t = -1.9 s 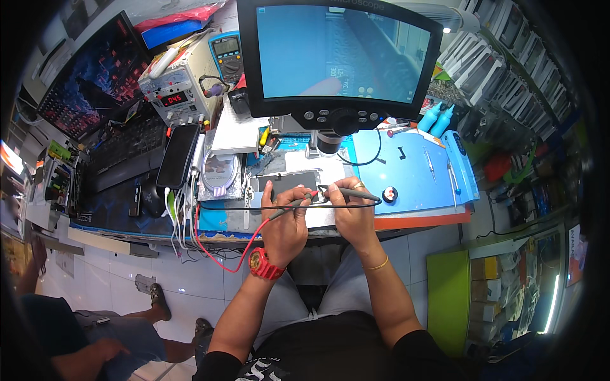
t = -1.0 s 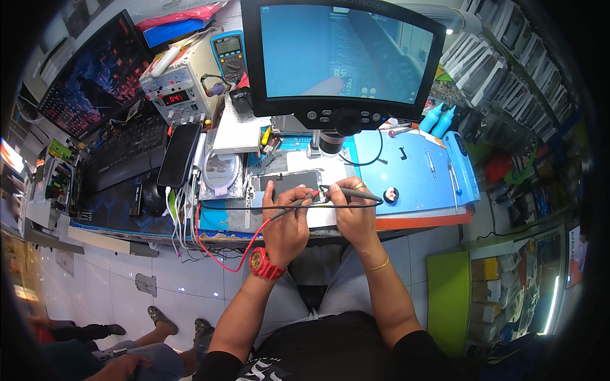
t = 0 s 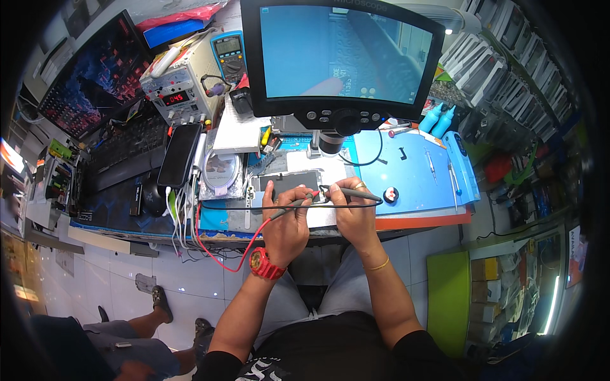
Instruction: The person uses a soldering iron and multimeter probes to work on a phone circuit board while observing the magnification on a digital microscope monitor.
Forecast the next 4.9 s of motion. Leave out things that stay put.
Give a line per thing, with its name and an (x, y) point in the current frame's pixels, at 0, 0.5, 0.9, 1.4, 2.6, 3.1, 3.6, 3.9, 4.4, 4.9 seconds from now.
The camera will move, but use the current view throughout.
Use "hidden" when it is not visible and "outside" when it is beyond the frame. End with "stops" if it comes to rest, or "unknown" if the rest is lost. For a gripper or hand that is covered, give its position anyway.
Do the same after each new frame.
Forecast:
red multimeter probe: (296, 203) (296, 203) (296, 204) (294, 204) (286, 190) stops
opened smartphone: (289, 186) (289, 186) (289, 186) (289, 187) (291, 194) stops

